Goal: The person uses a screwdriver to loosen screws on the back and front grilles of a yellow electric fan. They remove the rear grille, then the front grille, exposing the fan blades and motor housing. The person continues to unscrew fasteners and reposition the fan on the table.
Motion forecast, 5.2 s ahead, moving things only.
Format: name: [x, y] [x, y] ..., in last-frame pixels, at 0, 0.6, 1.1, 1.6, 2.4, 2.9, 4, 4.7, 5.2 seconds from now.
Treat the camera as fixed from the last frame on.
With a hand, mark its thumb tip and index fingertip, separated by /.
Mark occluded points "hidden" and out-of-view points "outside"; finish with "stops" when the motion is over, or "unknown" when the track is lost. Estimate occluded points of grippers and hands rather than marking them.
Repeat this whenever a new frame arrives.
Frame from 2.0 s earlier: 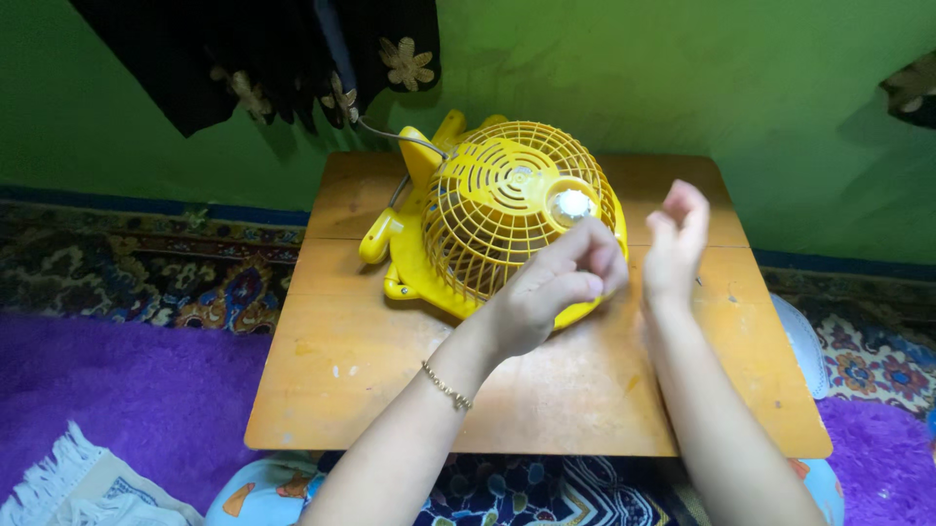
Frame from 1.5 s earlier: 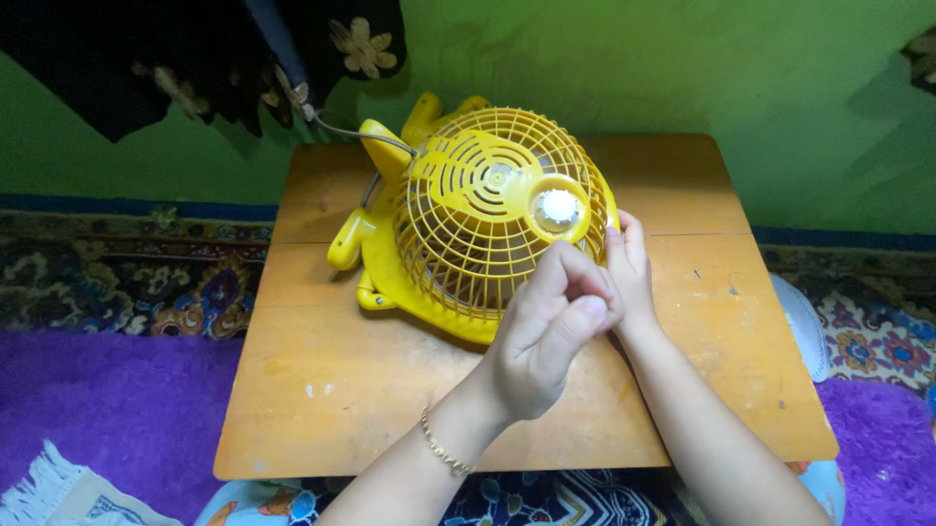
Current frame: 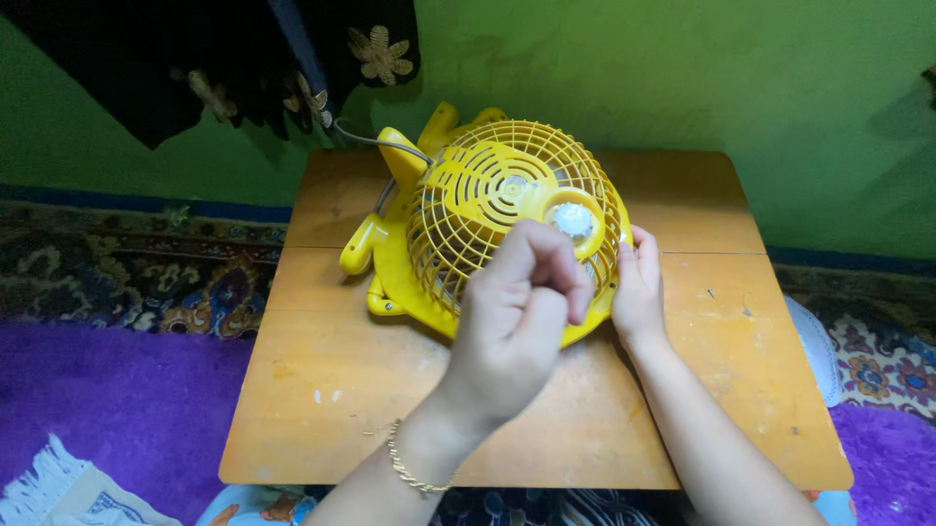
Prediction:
yellow electric fan: [497, 226] [494, 215] [492, 211] [445, 227] [435, 236] [445, 228] [409, 229] [398, 235] [398, 226]
screwdriver with yellow and black handle: hidden [551, 313] [583, 311] [570, 302] [551, 289] [567, 266] [556, 278] stops
left hand: [554, 293]/[568, 282] [580, 321]/[556, 322] [627, 333]/[590, 321] [578, 259]/[555, 162] [540, 272]/[588, 221] [556, 332]/[554, 282] [557, 320]/[567, 277] [560, 312]/[544, 292] [561, 306]/[550, 293]
right hand: [627, 244]/[617, 230] [626, 244]/[620, 229] [624, 239]/[620, 228] [610, 249]/[601, 215] [556, 298]/[541, 264] [543, 278]/[548, 245] [536, 280]/[575, 258] [566, 290]/[563, 263] [562, 294]/[575, 261]

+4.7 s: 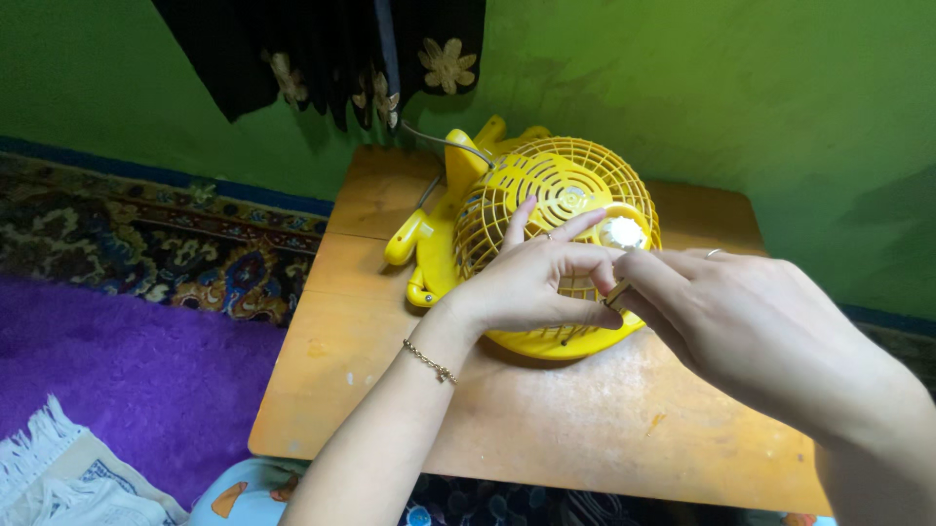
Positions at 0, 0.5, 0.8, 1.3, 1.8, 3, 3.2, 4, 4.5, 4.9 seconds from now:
screwdriver with yellow and black handle: [617, 294] [613, 296] [612, 304] [613, 300] [615, 301] hidden hidden [613, 320] [624, 320] [633, 320]
left hand: [619, 330]/[601, 309] [621, 324]/[607, 310] [613, 342]/[601, 313] [619, 335]/[613, 310] [620, 325]/[639, 308] [603, 324]/[622, 329] [597, 324]/[612, 315] [547, 296]/[610, 290] [605, 344]/[618, 312] [601, 326]/[608, 310]
right hand: [636, 309]/[635, 284] [623, 312]/[638, 283] [606, 311]/[637, 287] [643, 318]/[636, 292] [639, 319]/[649, 299] [608, 305]/[591, 304] [619, 271]/[605, 291] [690, 247]/[674, 260] [634, 268]/[623, 262] [635, 271]/[618, 279]

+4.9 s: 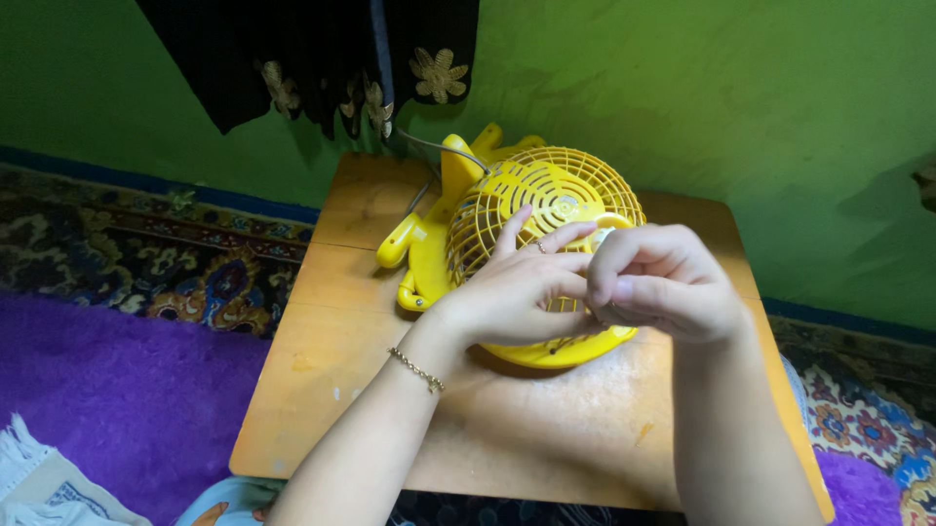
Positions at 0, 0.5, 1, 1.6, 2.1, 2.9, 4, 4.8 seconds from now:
yellow electric fan: [526, 251] [541, 255] [550, 262] [541, 260] [546, 258] [556, 249] [547, 262] [551, 252]
screwdriver with yellow and black handle: [624, 334] [634, 334] [668, 349] [698, 351] [693, 337] [658, 320] [648, 330] hidden
left hand: [591, 338]/[599, 321] [574, 254]/[569, 198] [579, 271]/[572, 221] [669, 254]/[647, 219] [668, 258]/[645, 223] [639, 268]/[653, 269] [630, 337]/[613, 319] [651, 330]/[655, 299]
right hand: [626, 286]/[609, 293] [664, 317]/[651, 301] [725, 355]/[703, 349] [813, 392]/[769, 387] [809, 366]/[761, 358] [711, 284]/[686, 281] [701, 324]/[666, 324] [712, 246]/[694, 249]

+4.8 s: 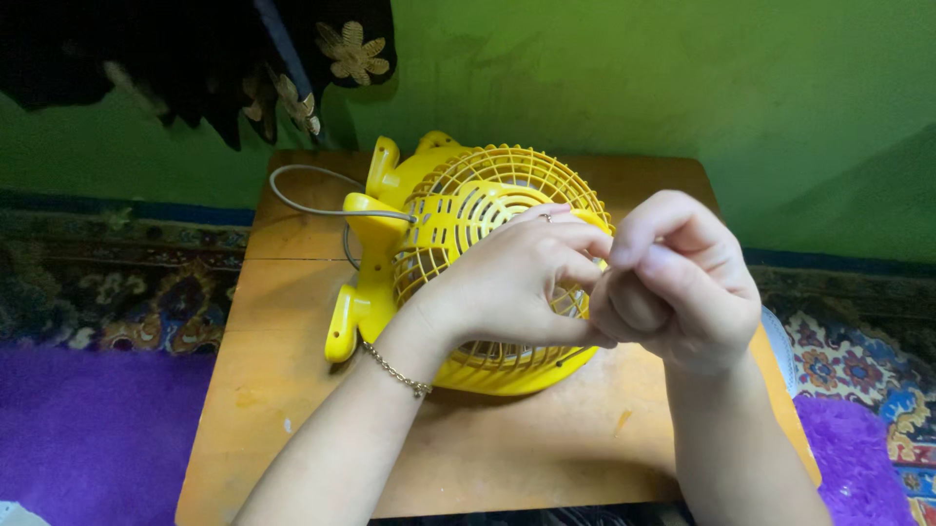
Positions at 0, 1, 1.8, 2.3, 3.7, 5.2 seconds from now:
yellow electric fan: [483, 267] [482, 274] [480, 278] [480, 271] [488, 279] [490, 331]
screwdriver with yellow and black handle: hidden [575, 367] hidden hidden [644, 385] [741, 392]
left hand: [604, 349]/[606, 309] [589, 365]/[573, 344] [595, 370]/[590, 320] [571, 391]/[581, 349] [608, 286]/[598, 221] [603, 381]/[601, 308]
right hand: [659, 256]/[637, 263] [628, 288]/[614, 289] [600, 328]/[596, 294] [608, 423]/[578, 393] [757, 424]/[741, 418] [913, 380]/[895, 361]

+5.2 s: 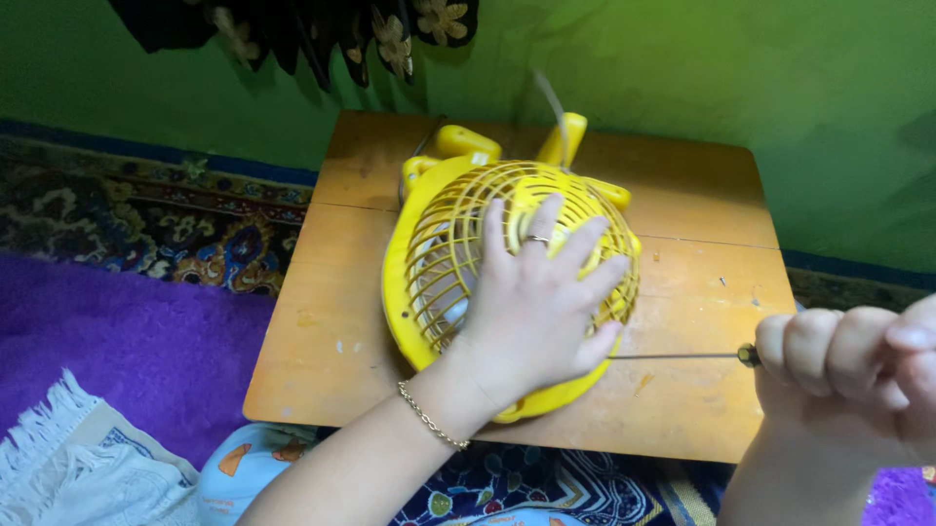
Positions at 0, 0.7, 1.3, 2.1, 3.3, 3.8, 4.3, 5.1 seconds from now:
yellow electric fan: [512, 275] [516, 276] [517, 270] [523, 271] stops
screwdriver with yellow and black handle: [747, 355] [689, 385] [654, 374] [629, 369] [653, 343] [624, 351] [618, 374] [628, 353]
left hand: [613, 329]/[619, 260] [578, 340]/[598, 287] [576, 339]/[599, 288] [583, 343]/[609, 288] [620, 373]/[622, 354] [605, 380]/[596, 359] [613, 403]/[602, 369] [593, 375]/[595, 356]
right hand: [922, 353]/[903, 329] [854, 434]/[830, 403] [802, 434]/[776, 409] [671, 382]/[655, 371] [631, 362]/[679, 344] [620, 386]/[649, 342] [655, 406]/[636, 353] [640, 384]/[658, 335]

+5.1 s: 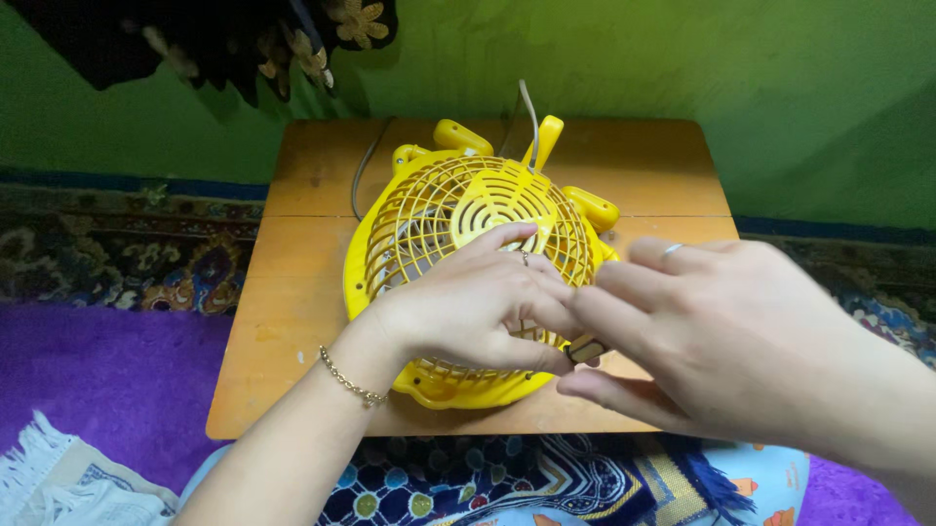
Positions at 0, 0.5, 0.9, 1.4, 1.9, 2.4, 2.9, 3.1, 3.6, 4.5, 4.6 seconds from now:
yellow electric fan: [478, 269] [478, 267] [476, 267] [475, 268] [478, 271] [477, 270] [474, 268] [472, 239] [484, 211] [468, 218] [466, 218]
screwdriver with yellow and black handle: [584, 351] [577, 349] [576, 356] [582, 343] [597, 342] [569, 347] [561, 355] [544, 323] [484, 321] hidden hidden
left hand: [553, 375]/[557, 353] [562, 380]/[564, 353] [560, 373]/[567, 351] [563, 374]/[586, 336] [565, 369]/[580, 341] [563, 372]/[572, 346] [538, 341]/[567, 310] [510, 282]/[550, 260] [500, 258]/[523, 245] [510, 327]/[521, 297] [503, 333]/[527, 297]
right hand: [596, 383]/[613, 329] [653, 374]/[607, 337] [596, 404]/[596, 362] [655, 362]/[604, 313] [600, 378]/[613, 328] [644, 389]/[612, 362] [583, 362]/[592, 326] [570, 326]/[557, 286] [546, 325]/[494, 310] [525, 310]/[554, 292] [519, 338]/[521, 307]

